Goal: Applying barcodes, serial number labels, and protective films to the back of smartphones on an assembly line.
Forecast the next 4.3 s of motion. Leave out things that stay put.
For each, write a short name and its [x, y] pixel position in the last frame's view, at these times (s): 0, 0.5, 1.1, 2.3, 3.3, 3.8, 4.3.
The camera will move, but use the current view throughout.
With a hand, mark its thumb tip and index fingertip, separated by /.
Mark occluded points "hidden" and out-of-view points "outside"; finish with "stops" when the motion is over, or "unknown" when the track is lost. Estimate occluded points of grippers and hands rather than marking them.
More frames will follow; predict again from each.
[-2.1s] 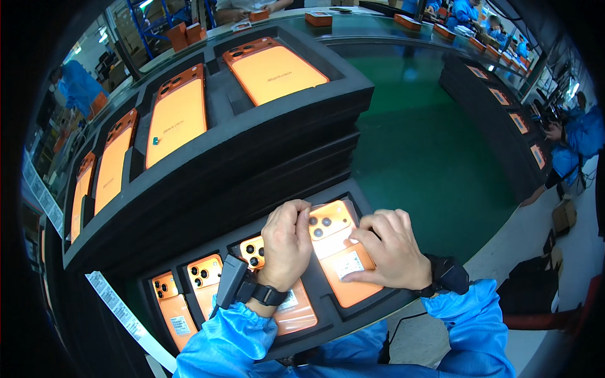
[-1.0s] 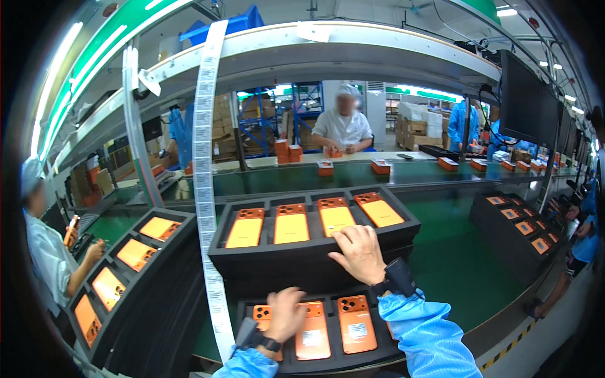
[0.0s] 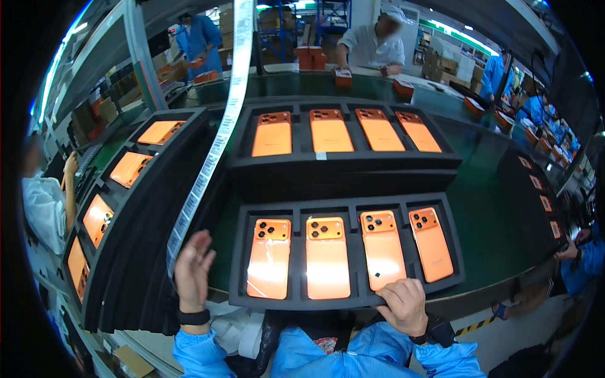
long white strip of barcode labels: [225, 132] [225, 132] [225, 132] [208, 179] [221, 173] stops
small barcode label: hidden hidden hidden [215, 289] [280, 267] [292, 264] [296, 263]
left hand: [187, 248]/[198, 232] [231, 286]/[231, 262] [221, 280]/[218, 269] [228, 311]/[232, 300] [225, 291]/[202, 258] [251, 301]/[262, 292] [251, 294]/[260, 280]
right hand: [378, 308]/[379, 292] [453, 269]/[452, 255] [451, 277]/[452, 263] [230, 302]/[219, 284] [293, 273]/[289, 261] [305, 259]/[308, 254] [308, 259]/[309, 253]

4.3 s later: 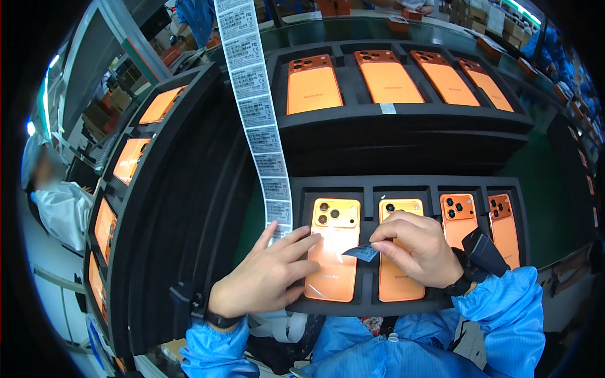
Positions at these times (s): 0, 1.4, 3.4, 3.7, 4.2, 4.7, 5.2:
long white strip of barcode labels: [262, 137] [262, 137] [262, 137] [262, 137] [262, 137] [262, 137] [247, 134]
small barcode label: [361, 252] [356, 248] [339, 257] [339, 254] stops
clear protective film: [333, 249] [333, 249] hidden [338, 227] [338, 227] [339, 240] [338, 235]
left hand: [302, 285]/[313, 268] [298, 296]/[307, 287] unknown
right hand: [376, 247]/[378, 239] [369, 243]/[369, 237] [340, 251]/[345, 245] [340, 249]/[345, 243] [334, 260]/[340, 234] [339, 239]/[331, 195] [337, 286]/[327, 278]

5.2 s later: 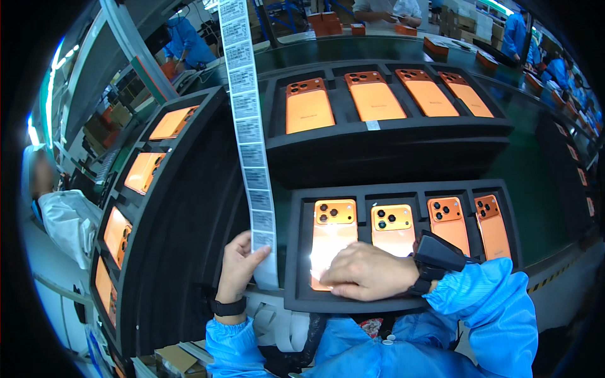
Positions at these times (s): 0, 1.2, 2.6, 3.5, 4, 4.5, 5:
long white strip of barcode labels: [251, 151] [251, 142] [278, 122] stops
small barcode label: [264, 242] [329, 278] [395, 226] [397, 254] [396, 255] [397, 253] [397, 250]
left hand: [269, 249]/[265, 234] [279, 256]/[269, 233] [364, 279]/[374, 268] [370, 186]/[370, 187] stops
right hand: [337, 287]/[327, 281] [356, 281]/[351, 270] [407, 222]/[403, 216] [399, 248]/[400, 243] [395, 250]/[397, 246] stops

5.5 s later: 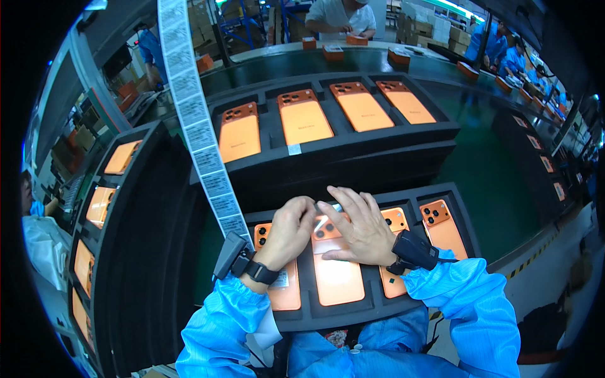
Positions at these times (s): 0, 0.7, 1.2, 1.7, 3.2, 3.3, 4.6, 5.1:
long white strip of barcode labels: [203, 146] [220, 135] [193, 140] [207, 139] [203, 148] stops
small barcode label: [239, 244] [239, 244] [241, 261] [249, 264] [403, 250] [401, 247] hidden [394, 241]
left hand: [314, 213]/[314, 211] [242, 256]/[251, 250] [229, 261]/[248, 262] [243, 260]/[263, 262] [382, 303]/[394, 286] [384, 303]/[395, 284] [367, 297]/[379, 284] [374, 295]/[384, 287]
right hand: [327, 253]/[320, 207] [261, 263]/[250, 240] [262, 275]/[250, 264] [275, 280]/[262, 271] [413, 247]/[410, 240] [409, 244]/[405, 239] unknown

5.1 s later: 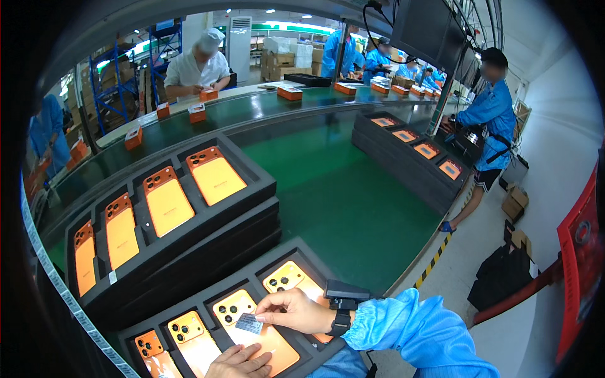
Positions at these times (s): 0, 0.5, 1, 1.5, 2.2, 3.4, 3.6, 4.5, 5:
small barcode label: [250, 324] [252, 320] [250, 322] [246, 321] [249, 324] [301, 281] [324, 281] [329, 303] [312, 310]
left hand: [261, 376]/[267, 365] [271, 377]/[275, 364] [279, 377]/[280, 358] [289, 371]/[295, 357] [296, 371]/[299, 359] [317, 352]/[325, 331] [328, 344]/[334, 329] [285, 287]/[284, 282] [258, 262]/[257, 261]
right hand: [258, 318]/[255, 316] [262, 315]/[259, 313] [259, 319]/[255, 315] [256, 316]/[252, 312] [258, 319]/[254, 315] [313, 281]/[308, 276] [334, 279]/[329, 275] [333, 294]/[334, 289] [311, 305]/[314, 301]

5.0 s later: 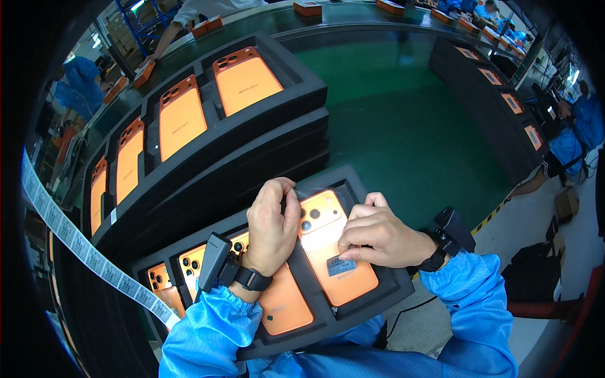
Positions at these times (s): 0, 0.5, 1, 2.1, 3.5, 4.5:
left hand: [290, 191]/[289, 191] [292, 191]/[288, 191] [292, 191]/[290, 190] [295, 192]/[293, 189] [309, 210]/[307, 198] [306, 201]/[305, 193]

